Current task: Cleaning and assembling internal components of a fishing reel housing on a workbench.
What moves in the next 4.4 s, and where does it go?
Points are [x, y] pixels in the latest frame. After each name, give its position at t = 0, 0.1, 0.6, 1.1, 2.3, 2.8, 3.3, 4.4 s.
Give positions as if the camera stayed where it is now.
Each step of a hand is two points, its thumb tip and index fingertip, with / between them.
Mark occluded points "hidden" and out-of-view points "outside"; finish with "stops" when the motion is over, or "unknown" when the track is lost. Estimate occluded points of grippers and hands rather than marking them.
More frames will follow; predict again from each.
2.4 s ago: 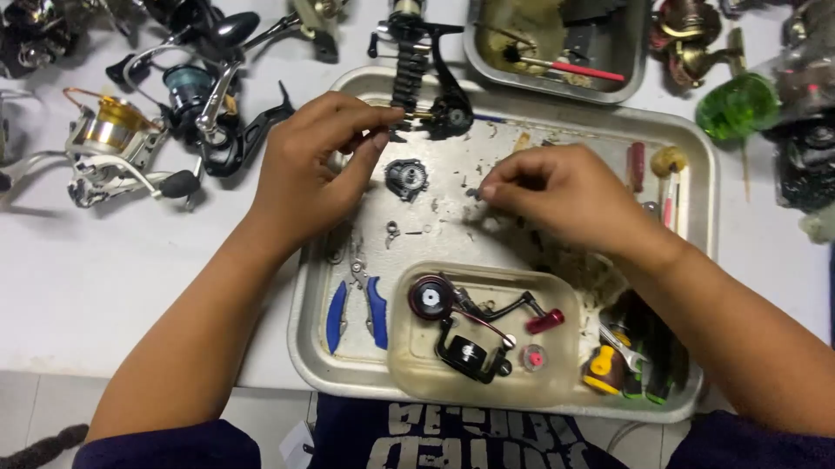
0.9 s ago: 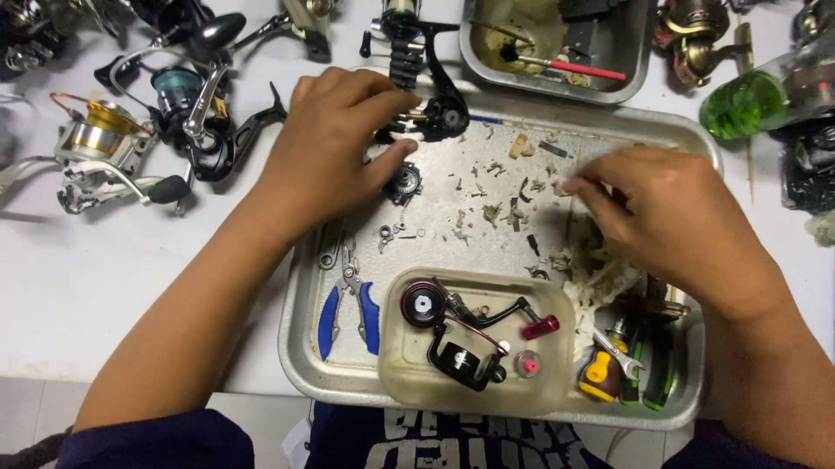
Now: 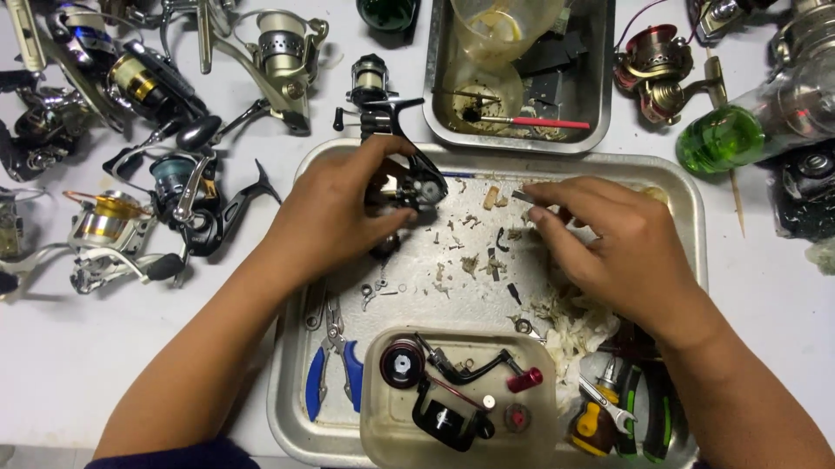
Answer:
black fishing reel housing: [417, 176] [443, 185] [520, 187] [524, 188] [525, 183] [522, 179] [518, 183] [505, 189]
small grey gear: [428, 191] [453, 199] [525, 207] [530, 205] [529, 197] [524, 195] [523, 198] [506, 204]
left hand: [407, 221]/[409, 158] [426, 231]/[433, 162] [500, 231]/[508, 157] [477, 194]/[479, 195] [482, 219]/[487, 201] [472, 186]/[474, 179] [472, 186]/[470, 188] [477, 228]/[490, 163]
right hand: [536, 216]/[527, 194] [525, 224]/[519, 193] [541, 204]/[526, 178] [547, 203]/[534, 177] [553, 193]/[532, 175] [542, 193]/[532, 168] [545, 196]/[531, 174] [531, 208]/[512, 180]

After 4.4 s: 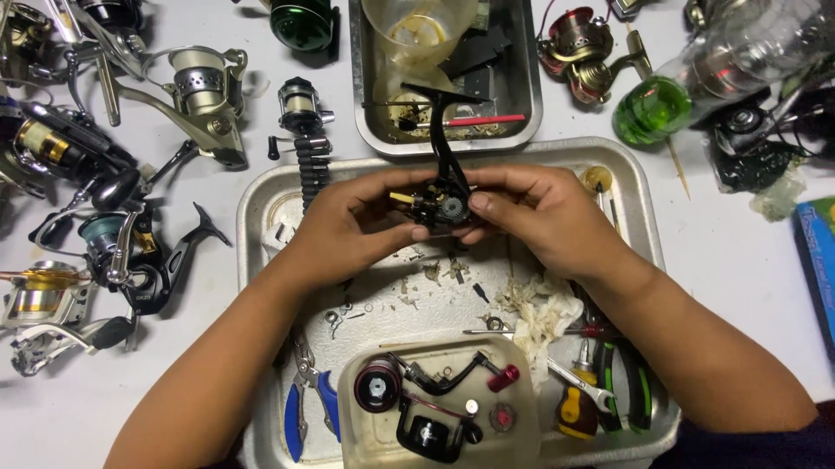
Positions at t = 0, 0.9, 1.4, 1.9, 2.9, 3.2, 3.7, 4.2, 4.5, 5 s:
black fishing reel housing: [447, 193] [390, 138] [375, 127] [375, 127] [386, 133] [406, 152] [420, 167] [420, 170] stops
thin wooden skewer: [509, 257] [509, 257] [509, 257] [506, 229] [543, 153] [530, 95] [470, 156] [466, 167] [462, 177] [472, 155]
small grey gear: [451, 207] [401, 152] [385, 135] [384, 135] [397, 146] [418, 166] [432, 179] [431, 185] stops
left hand: [426, 237]/[428, 170] [376, 177]/[369, 132] [363, 163]/[348, 123] [367, 164]/[353, 125] [374, 173]/[360, 121] [391, 197]/[390, 147] [402, 214]/[404, 162] stops
right hand: [476, 207]/[454, 182] [564, 164]/[586, 208] [618, 210]/[598, 200] [504, 239]/[547, 261] [533, 166]/[530, 151] [502, 119]/[515, 105] [449, 171]/[461, 160] [452, 181]/[461, 173] [447, 188]/[457, 185] [462, 171]/[475, 160]

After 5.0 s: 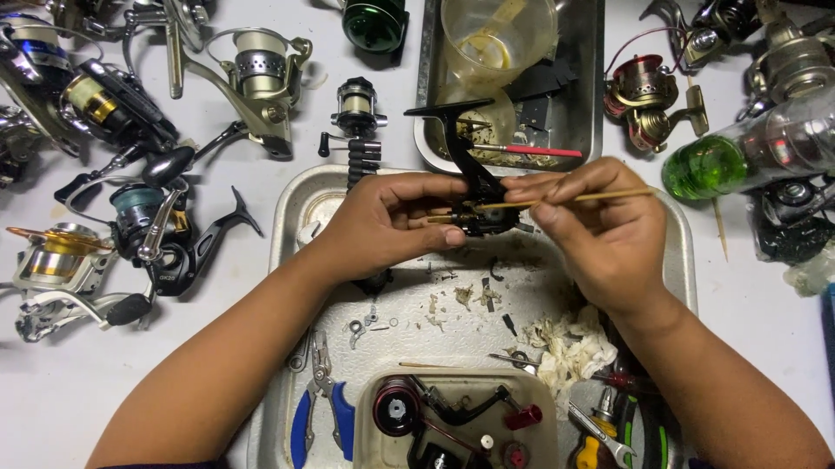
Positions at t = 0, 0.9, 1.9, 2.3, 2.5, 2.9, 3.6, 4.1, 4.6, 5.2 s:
black fishing reel housing: [485, 201] [439, 134] [445, 138] [450, 142] [451, 141] [450, 141] [455, 147] [486, 206] [485, 218] [484, 219]
thin wooden skewer: [564, 199] [594, 232] [499, 264] [482, 256] [481, 255] [488, 249] [541, 236] [569, 215] [557, 240] [553, 243]
small grey gear: [493, 215] [450, 143] [454, 146] [459, 149] [460, 147] [459, 149] [465, 157] [493, 219] [491, 236] [492, 234]
left hand: [456, 244]/[466, 189] [421, 175]/[408, 127] [426, 179]/[414, 130] [431, 180]/[421, 131] [431, 180]/[421, 131] [432, 180]/[419, 132] [439, 192]/[428, 140] [463, 250]/[465, 198] [468, 263]/[475, 210] [465, 259]/[472, 212]
right hand: [535, 208]/[553, 201] [572, 253]/[568, 239] [480, 293]/[472, 292] [469, 283]/[462, 280] [471, 281]/[465, 279] [476, 269]/[473, 271] [519, 254]/[515, 252] [532, 226]/[544, 216] [514, 239]/[526, 238] [523, 248]/[534, 245]

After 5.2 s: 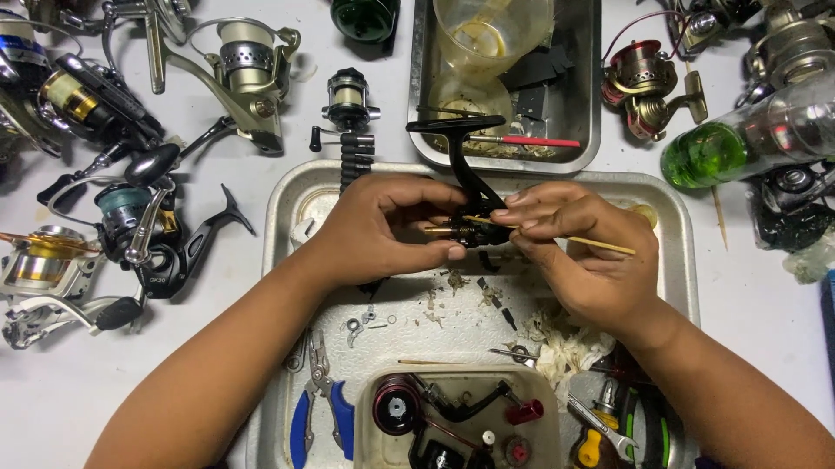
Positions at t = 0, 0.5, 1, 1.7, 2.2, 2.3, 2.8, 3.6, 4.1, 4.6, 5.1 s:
black fishing reel housing: [480, 211] [481, 207] [481, 212] [481, 211] [478, 208] [477, 207] [476, 211] [474, 209] [476, 210] [478, 212] [455, 158]
thin wooden skewer: [551, 234] [565, 227] [558, 224] [568, 228] [552, 244] [553, 245] [550, 245] [549, 249] [560, 244] [559, 241] [567, 221]
small grey gear: [489, 226] [490, 224] [486, 230] [489, 229] [483, 228] [482, 227] [481, 231] [479, 229] [482, 230] [484, 229] [465, 170]
left hand: [461, 253]/[467, 204] [458, 250]/[464, 195] [458, 249]/[465, 196] [455, 249]/[463, 194] [453, 248]/[461, 193] [453, 247]/[461, 192] [453, 249]/[462, 195] [452, 249]/[459, 194] [453, 249]/[461, 195] [455, 248]/[462, 195] [441, 198]/[435, 150]
right hand: [520, 240]/[531, 237] [529, 229]/[550, 229] [521, 231]/[538, 224] [530, 232]/[550, 229] [502, 238]/[523, 238] [503, 237]/[524, 237] [506, 238]/[526, 242] [503, 240]/[520, 243] [514, 246]/[531, 236] [514, 239]/[533, 239] [534, 233]/[544, 223]

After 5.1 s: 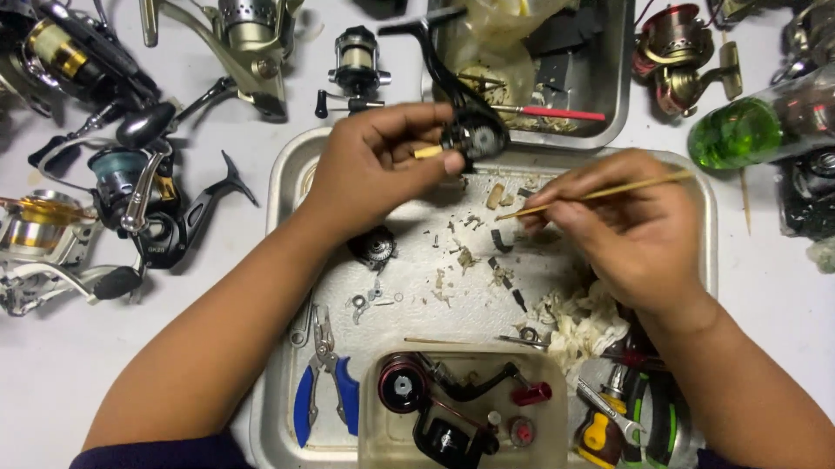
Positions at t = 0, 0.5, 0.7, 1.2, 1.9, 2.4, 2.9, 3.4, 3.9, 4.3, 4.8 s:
black fishing reel housing: [472, 125] [462, 110] [463, 113] [463, 116] [463, 118] [466, 115] [474, 131] [482, 148] [488, 167] [492, 185] [491, 191]
thin wooden skewer: [594, 195] [508, 210] [500, 214] [485, 229] [479, 232] [481, 229] [578, 204] [582, 198] [631, 197] [588, 204] [576, 175]
small grey gear: [483, 139] [471, 120] [473, 123] [474, 126] [473, 128] [475, 127] [485, 145] [490, 164] [496, 183] [499, 200] [494, 207]
left hand: [455, 168]/[450, 117] [445, 147]/[435, 95] [445, 150]/[438, 98] [448, 154]/[439, 102] [449, 155]/[440, 103] [449, 157]/[441, 101] [456, 179]/[452, 120] [461, 194]/[459, 135] [464, 211]/[468, 158] [470, 228]/[476, 176] [474, 228]/[483, 178]
right hand: [556, 208]/[568, 198] [482, 243]/[484, 224] [477, 241]/[480, 232] [479, 246]/[470, 245] [470, 247]/[467, 244] [470, 246]/[470, 242] [536, 224]/[535, 206] [536, 221]/[537, 208] [572, 201]/[584, 189] [544, 197]/[552, 191] [542, 189]/[540, 183]

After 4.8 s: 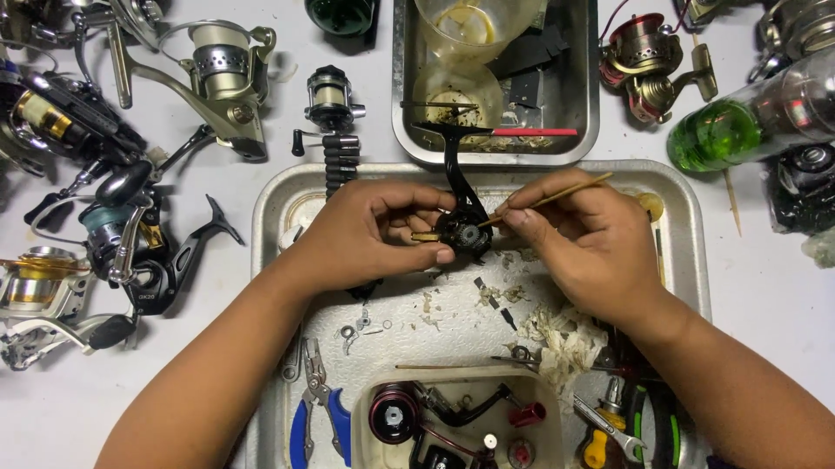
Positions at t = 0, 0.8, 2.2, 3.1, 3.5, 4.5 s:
black fishing reel housing: [465, 219] [465, 219] [474, 224] [466, 203] [459, 187] [419, 139]
thin wooden skewer: [544, 199] [543, 217] [543, 215] [548, 245] [568, 199] [462, 311]
small grey gear: [468, 234] [467, 235] hidden hidden [460, 250] hidden
left hand: [449, 258]/[457, 206] [447, 255]/[455, 203] [453, 264]/[470, 211] [448, 246]/[459, 195] [444, 229]/[447, 181] [399, 175]/[394, 130]
right hand: [512, 215]/[511, 209] [505, 227]/[507, 221] [508, 226]/[504, 223] [519, 241]/[501, 239] [531, 214]/[534, 205] [469, 251]/[469, 236]

